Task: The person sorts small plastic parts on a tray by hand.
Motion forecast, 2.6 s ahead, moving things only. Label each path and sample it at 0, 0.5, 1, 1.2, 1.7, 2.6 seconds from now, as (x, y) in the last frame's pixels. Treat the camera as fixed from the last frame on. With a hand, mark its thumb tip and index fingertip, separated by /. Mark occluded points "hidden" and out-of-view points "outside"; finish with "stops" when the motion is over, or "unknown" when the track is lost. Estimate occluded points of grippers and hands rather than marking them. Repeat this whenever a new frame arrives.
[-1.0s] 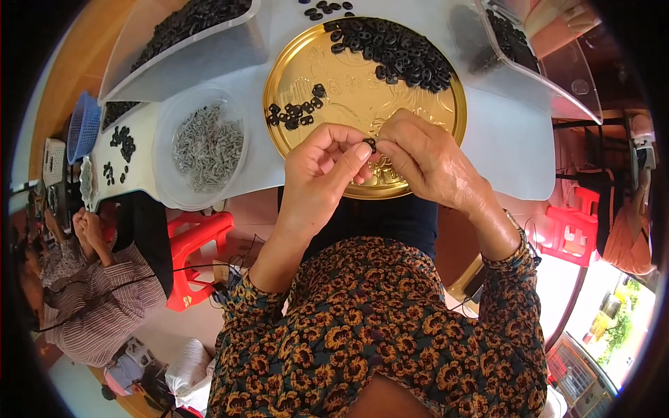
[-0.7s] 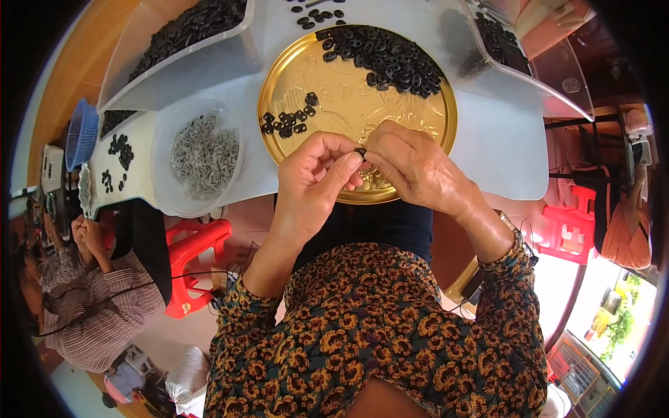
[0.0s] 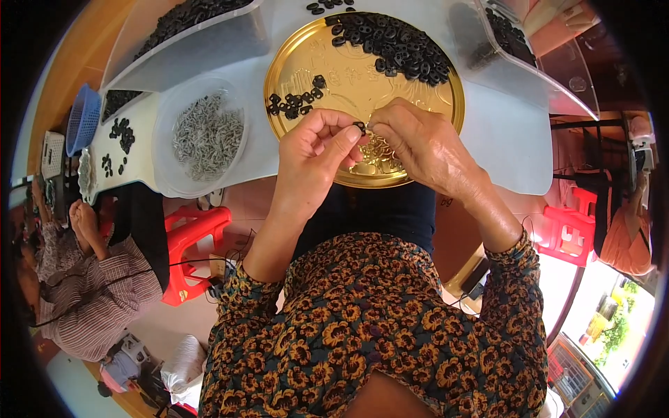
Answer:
small black oval plastic buckle: (360, 127) (366, 139) (342, 125) (316, 136) (299, 145) (303, 151)
small black oval plastic buckle: hidden hidden hidden hidden (388, 77) (323, 91)
left hand: (355, 128)/(356, 126) (362, 140)/(363, 137) (339, 129)/(340, 124) (311, 139)/(311, 133) (293, 149)/(295, 141) (298, 155)/(299, 147)
right hand: (383, 130)/(384, 122) (382, 148)/(385, 139) (398, 82)/(396, 74) (384, 62)/(381, 55) (408, 77)/(398, 64) (333, 84)/(333, 74)

